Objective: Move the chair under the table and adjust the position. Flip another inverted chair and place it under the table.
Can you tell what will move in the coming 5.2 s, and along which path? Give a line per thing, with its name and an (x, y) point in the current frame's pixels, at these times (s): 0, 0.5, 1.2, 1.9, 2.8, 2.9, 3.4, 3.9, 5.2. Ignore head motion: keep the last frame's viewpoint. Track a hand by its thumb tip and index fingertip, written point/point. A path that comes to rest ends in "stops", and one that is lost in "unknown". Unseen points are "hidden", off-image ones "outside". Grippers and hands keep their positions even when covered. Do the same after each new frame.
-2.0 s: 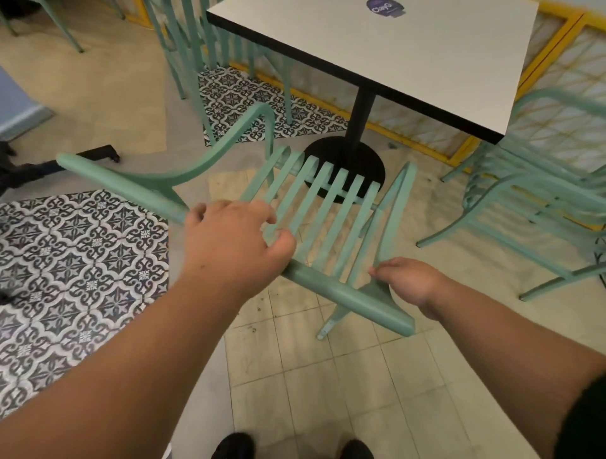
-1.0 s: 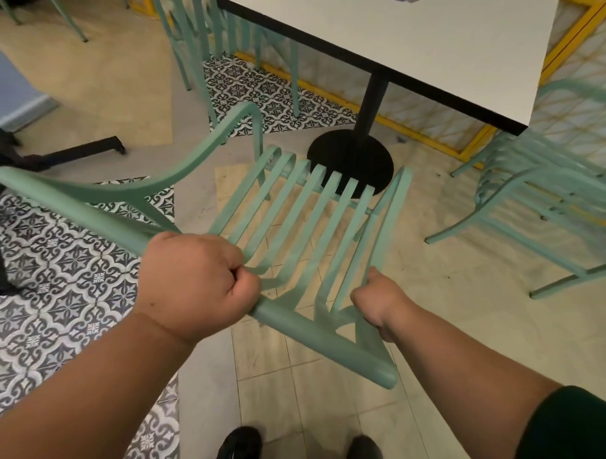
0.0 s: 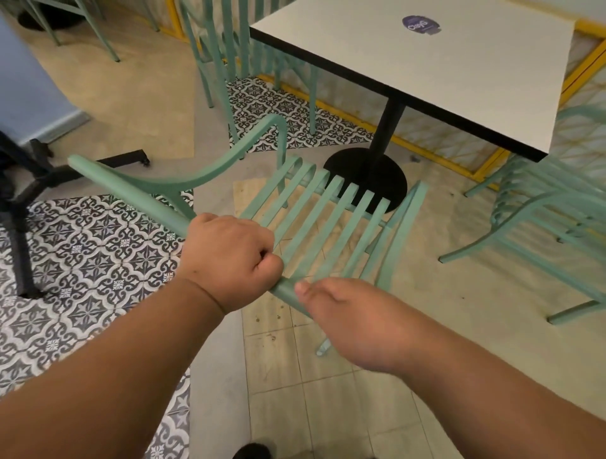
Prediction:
mint green slatted armchair: (317, 237) (287, 231) (311, 238) stops
mint green slatted armchair: (244, 52) (244, 52) (244, 52) (244, 52) (244, 52) (244, 52) (244, 52) (244, 52) (263, 43)
left hand: (270, 256)/(249, 264) (242, 277)/(227, 221) outside outside outside outside outside outside (210, 10)/(205, 18)
right hand: (293, 279)/(310, 318) (290, 292)/(306, 312) (51, 120)/(164, 79) outside outside outside outside outside outside

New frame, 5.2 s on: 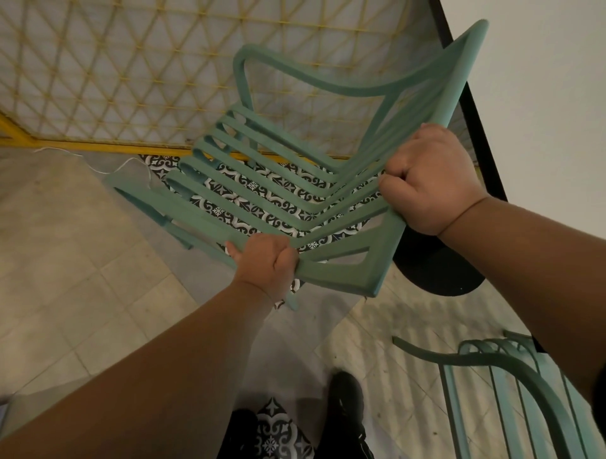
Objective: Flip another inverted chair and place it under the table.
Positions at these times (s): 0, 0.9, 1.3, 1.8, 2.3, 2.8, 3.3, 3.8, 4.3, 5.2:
mint green slatted armchair: (303, 180) (255, 200) (250, 197) (259, 193) (261, 190) (252, 189) (255, 184) (257, 180) (256, 180) (265, 177)
left hand: (285, 245)/(283, 266) (198, 251)/(195, 263) (198, 215)/(202, 230) (299, 254)/(281, 251) (272, 255)/(257, 254) (219, 257)/(202, 258) (168, 239)/(123, 239) (99, 175)/(83, 201) (82, 159)/(74, 190) (225, 193)/(216, 224)
right hand: (384, 169)/(410, 188) (269, 219)/(300, 256) (235, 233)/(292, 258) (359, 196)/(404, 186) (346, 200)/(401, 193) (297, 216)/(370, 219) (246, 222)/(331, 239) (185, 219)/(269, 250) (259, 234)/(290, 239) (302, 234)/(296, 252)

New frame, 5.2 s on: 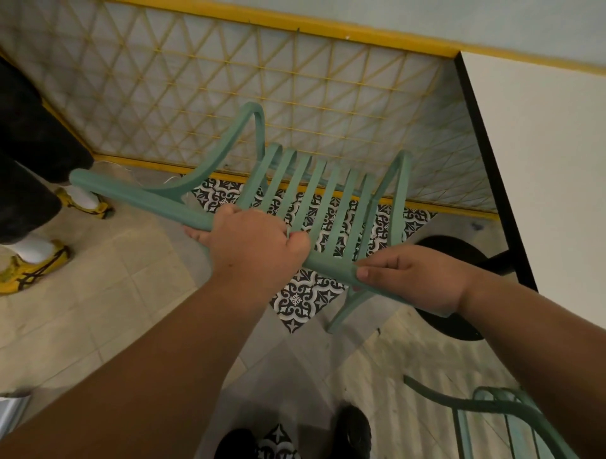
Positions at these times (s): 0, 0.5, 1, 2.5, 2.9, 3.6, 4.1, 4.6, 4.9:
mint green slatted armchair: (303, 210) (288, 225) (284, 229) (283, 235) (284, 230) (271, 222) (274, 223) (274, 222) (269, 221)
left hand: (289, 228)/(276, 252) (245, 236)/(217, 256) (224, 228)/(194, 242) (241, 227)/(217, 207) (228, 229)/(214, 207) (188, 210)/(201, 196) (181, 192)/(197, 186) (179, 180)/(197, 175) (160, 203)/(137, 157)
right hand: (356, 269)/(344, 282) (295, 290)/(286, 310) (259, 299)/(251, 294) (327, 268)/(331, 259) (333, 277)/(346, 296) (302, 285)/(323, 306) (288, 284)/(306, 304) (282, 291)/(295, 305) (325, 289)/(343, 270)

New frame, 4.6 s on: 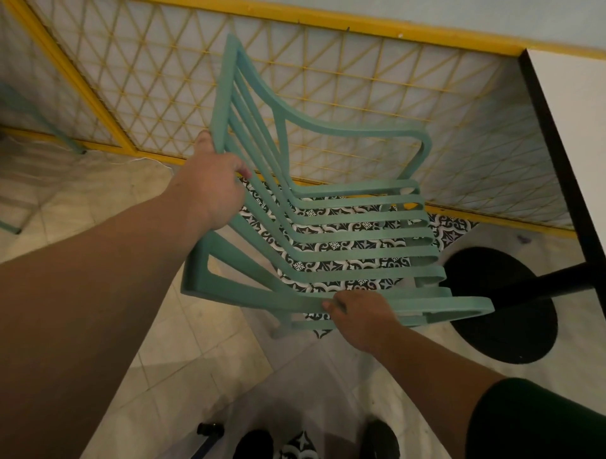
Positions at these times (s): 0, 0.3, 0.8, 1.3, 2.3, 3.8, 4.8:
mint green slatted armchair: (322, 227) (318, 226) (317, 227) (318, 226) (324, 212) (318, 202) (318, 202)
left hand: (232, 181)/(249, 176) (217, 204)/(197, 156) (213, 252)/(190, 199) (213, 241)/(189, 188) (228, 199)/(208, 149) (183, 69)/outside outside
right hand: (325, 299)/(337, 314) (371, 301)/(388, 281) (362, 285)/(376, 312) (364, 280)/(375, 303) (352, 265)/(362, 282) (435, 128)/(458, 105) outside

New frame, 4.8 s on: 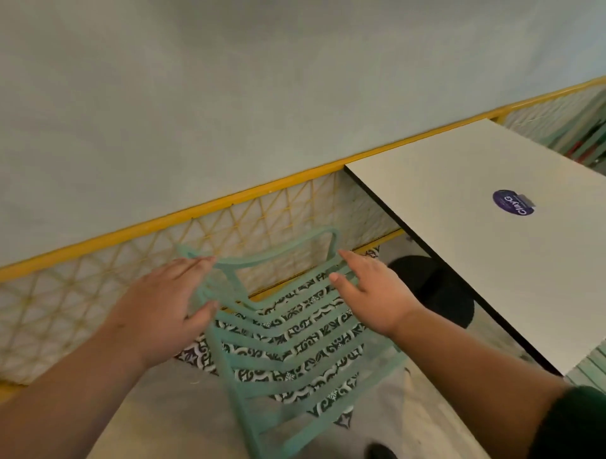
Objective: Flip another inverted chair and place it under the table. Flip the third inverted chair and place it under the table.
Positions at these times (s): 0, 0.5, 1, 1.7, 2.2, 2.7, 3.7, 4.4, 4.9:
mint green slatted armchair: (284, 345) (284, 345) (284, 345) (284, 345) (294, 323) (298, 321) (326, 297) (346, 281) (352, 279)
left hand: (216, 299)/(211, 255) (230, 254)/(238, 221) (222, 240)/(244, 215) (212, 287)/(234, 266) (206, 295)/(200, 289) (208, 295)/(206, 282) (244, 262)/(238, 253) (271, 240)/(264, 234) (275, 232)/(268, 229)
right hand: (332, 272)/(340, 248) (325, 268)/(343, 250) (287, 290)/(323, 282) (240, 370)/(275, 365) (232, 356)/(240, 400) (224, 345)/(245, 392) (260, 303)/(278, 346) (293, 275)/(309, 317) (295, 269)/(311, 310)

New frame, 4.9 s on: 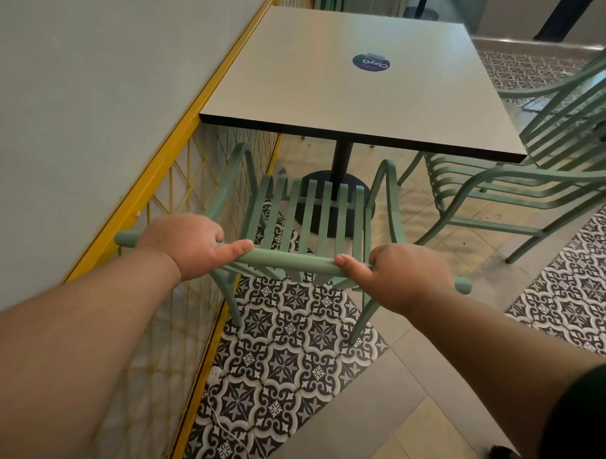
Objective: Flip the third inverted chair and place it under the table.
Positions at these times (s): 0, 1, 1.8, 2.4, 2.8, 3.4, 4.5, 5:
mint green slatted armchair: (303, 235) (394, 248) stops
left hand: (251, 245)/(209, 257) (259, 323)/(241, 259) outside/(602, 280) outside outside outside outside outside
right hand: (335, 261)/(379, 287) (458, 345)/(461, 300) outside outside outside outside outside outside

